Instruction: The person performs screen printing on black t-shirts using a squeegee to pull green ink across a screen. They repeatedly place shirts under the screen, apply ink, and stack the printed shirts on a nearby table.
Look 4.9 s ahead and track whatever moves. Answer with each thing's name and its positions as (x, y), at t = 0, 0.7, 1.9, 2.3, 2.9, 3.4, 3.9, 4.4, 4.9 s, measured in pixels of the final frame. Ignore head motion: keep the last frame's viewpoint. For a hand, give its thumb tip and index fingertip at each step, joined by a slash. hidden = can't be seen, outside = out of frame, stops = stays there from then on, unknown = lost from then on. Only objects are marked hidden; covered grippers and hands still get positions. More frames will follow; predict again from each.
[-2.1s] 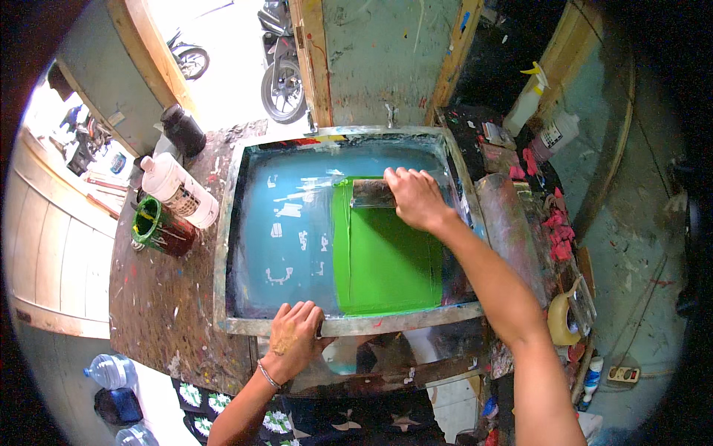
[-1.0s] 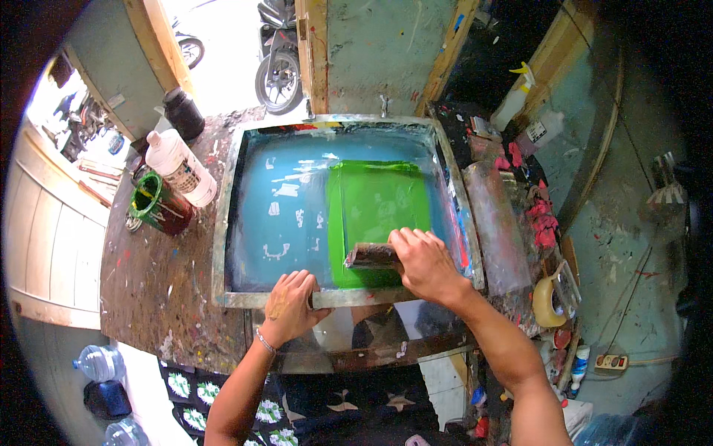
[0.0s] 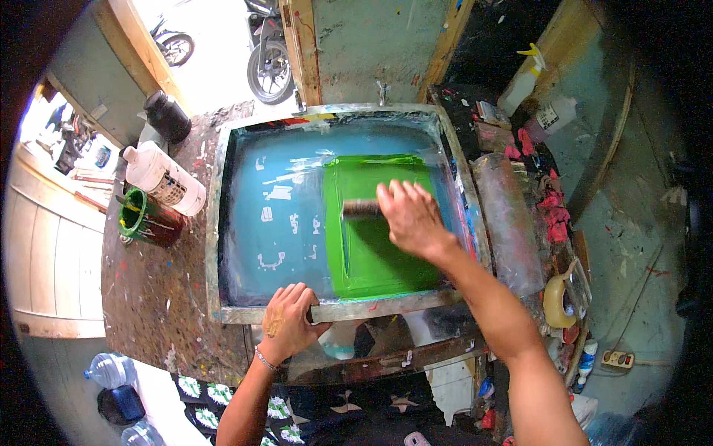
wooden squeegee: (377, 207) (396, 265) outside outside outside outside (416, 16) outside hidden
screen printing frame: (340, 212) (355, 203) (333, 85) (354, 69) (371, 58) (356, 65) (322, 98) (353, 70) (340, 60)
black printed fabric panel: hidden hidden (290, 339) (266, 417) outside outside hidden hidden hidden
left hand: (327, 322)/(311, 307) (321, 309)/(299, 282) (256, 387)/(257, 385) outside outside outside (217, 409)/(210, 403) (337, 269)/(324, 226) (343, 283)/(325, 228)
right hand: (394, 211)/(385, 194) (405, 273)/(416, 247) outside unknown

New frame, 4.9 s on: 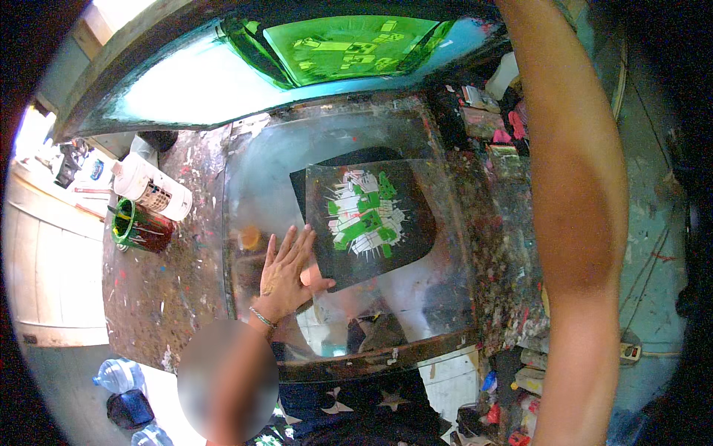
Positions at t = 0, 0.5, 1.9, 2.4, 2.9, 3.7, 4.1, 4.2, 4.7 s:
wooden squeegee: hidden hidden hidden (368, 277) (364, 243) (357, 149) (339, 156) (335, 174) (352, 256)
screen printing frame: (295, 61) (290, 69) (300, 70) (320, 210) (317, 211) (319, 207) (315, 208) (315, 209) (320, 207)
clear plastic alignment sheet: (377, 219) (377, 219) (426, 192) (502, 197) stops
left hand: (332, 285)/(311, 230) (332, 281)/(310, 230) (455, 275)/(436, 225) (292, 309)/(277, 290) (308, 319)/(292, 302) (313, 325)/(292, 309) (313, 323)/(291, 308) stops
right hand: outside outside outside (377, 297)/(387, 263) (389, 246)/(377, 229) (379, 151)/(371, 138) (359, 154)/(347, 141) (356, 171)/(341, 157) (364, 245)/(353, 237)

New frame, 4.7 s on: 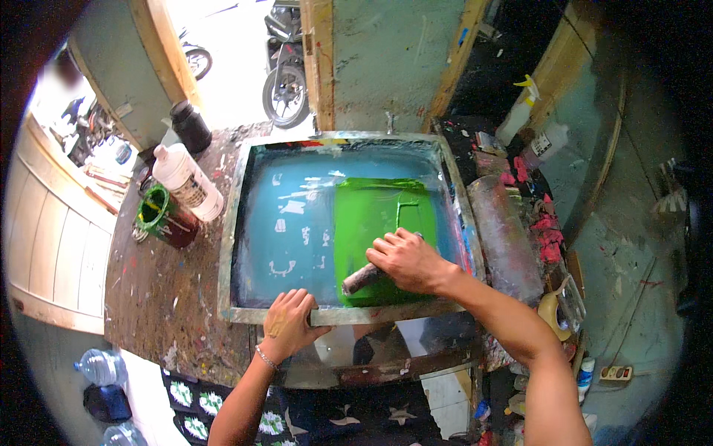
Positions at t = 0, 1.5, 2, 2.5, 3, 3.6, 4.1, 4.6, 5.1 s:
wooden squeegee: (373, 271) (375, 183) (385, 291) (402, 256) (406, 44) (437, 21) hidden hidden hidden
screen printing frame: (348, 225) (347, 227) (355, 227) (354, 215) (348, 115) (342, 106) (352, 99) (361, 93) (342, 130)
black printed fabric panel: hidden hidden hidden hidden (386, 238) (309, 334) (251, 417) outside outside
left hand: (330, 327)/(310, 311) (326, 333)/(311, 313) (327, 326)/(310, 309) (324, 302)/(296, 277) (371, 303)/(368, 274) (262, 392)/(264, 397) outside outside outside
right hand: (385, 262)/(376, 254) (392, 185)/(384, 173) (402, 288)/(395, 276) (404, 270)/(419, 232) (406, 47)/(444, 39) (440, 23)/(460, 8) unknown

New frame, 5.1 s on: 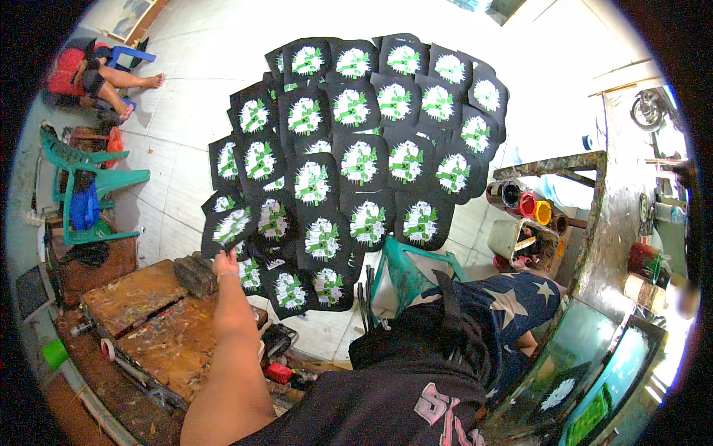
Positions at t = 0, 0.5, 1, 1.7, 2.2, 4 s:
wooden squeegee: hidden hidden hidden (599, 437) (620, 431) hidden
screen printing frame: (607, 385) (606, 390) (606, 387) (614, 385) (616, 412) (620, 405)
black printed fabric panel: (232, 225) (224, 216) (311, 287) hidden hidden hidden
left hand: (216, 249)/(224, 247) (210, 244)/(217, 242) (286, 314)/(293, 320) (473, 123)/(471, 119) (554, 384)/(558, 383) (544, 362)/(568, 353)
right hand: (611, 434)/(607, 436) (609, 438)/(605, 438) outside (602, 434)/(598, 441) (624, 428)/(615, 438) unknown

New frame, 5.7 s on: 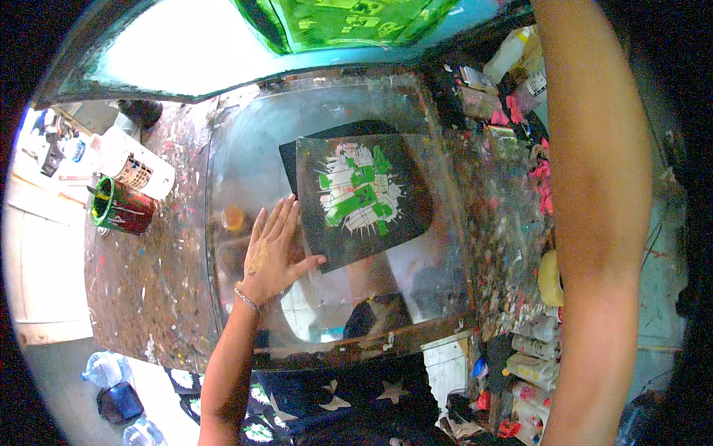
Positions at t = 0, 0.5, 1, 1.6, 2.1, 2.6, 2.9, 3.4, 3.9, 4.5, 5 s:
wooden squeegee: hidden hidden hidden (356, 246) (356, 250) (343, 131) (342, 136) (358, 241) (358, 250) (345, 122) (349, 215)
screen printing frame: hidden hidden (266, 34) (311, 184) (308, 184) (310, 180) (309, 183) (312, 184) (313, 186) (310, 183) (317, 180)
clear plastic alignment sheet: (373, 195) (373, 195) (392, 160) (499, 187) stops
black printed fabric panel: (358, 191) (358, 191) (349, 208) stops
left hand: (323, 260)/(295, 200) (323, 259)/(297, 200) (427, 206)/(418, 186) (293, 295)/(277, 275) (300, 302)/(278, 285) (306, 307)/(278, 289) (306, 306)/(277, 289) (308, 300)/(277, 282) (306, 298)/(279, 281) (305, 304)/(280, 286) (302, 302)/(277, 283)

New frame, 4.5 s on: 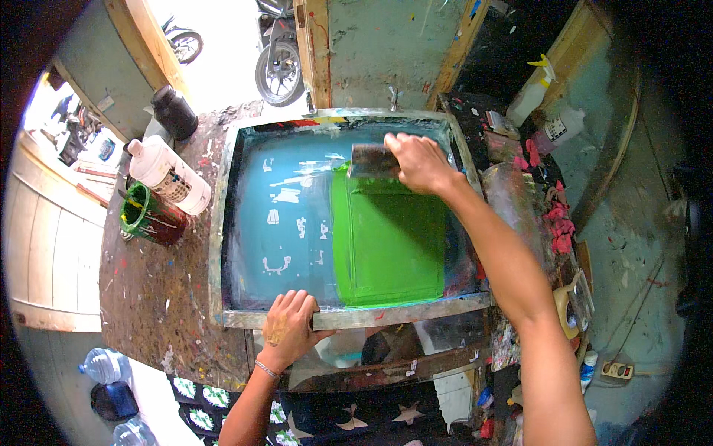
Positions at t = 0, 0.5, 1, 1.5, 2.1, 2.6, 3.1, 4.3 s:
wooden squeegee: (382, 162) (383, 251) (393, 280) (428, 105) hidden hidden hidden (444, 17)
screen printing frame: (348, 217) (354, 216) (359, 216) (369, 163) (312, 81) (367, 55) (398, 44) (341, 84)
black printed fabric panel: (403, 252) (403, 252) (403, 252) (403, 252) (338, 296) (277, 380) outside hidden
left hand: (334, 330)/(312, 312) (331, 328)/(310, 309) (334, 323)/(308, 302) (262, 191)/(213, 157) (311, 366)/(303, 340) (267, 412)/(276, 423) outside outside
right hand: (404, 165)/(395, 148) (407, 251)/(396, 236) (403, 283)/(404, 264) (400, 119)/(454, 77) outside unknown

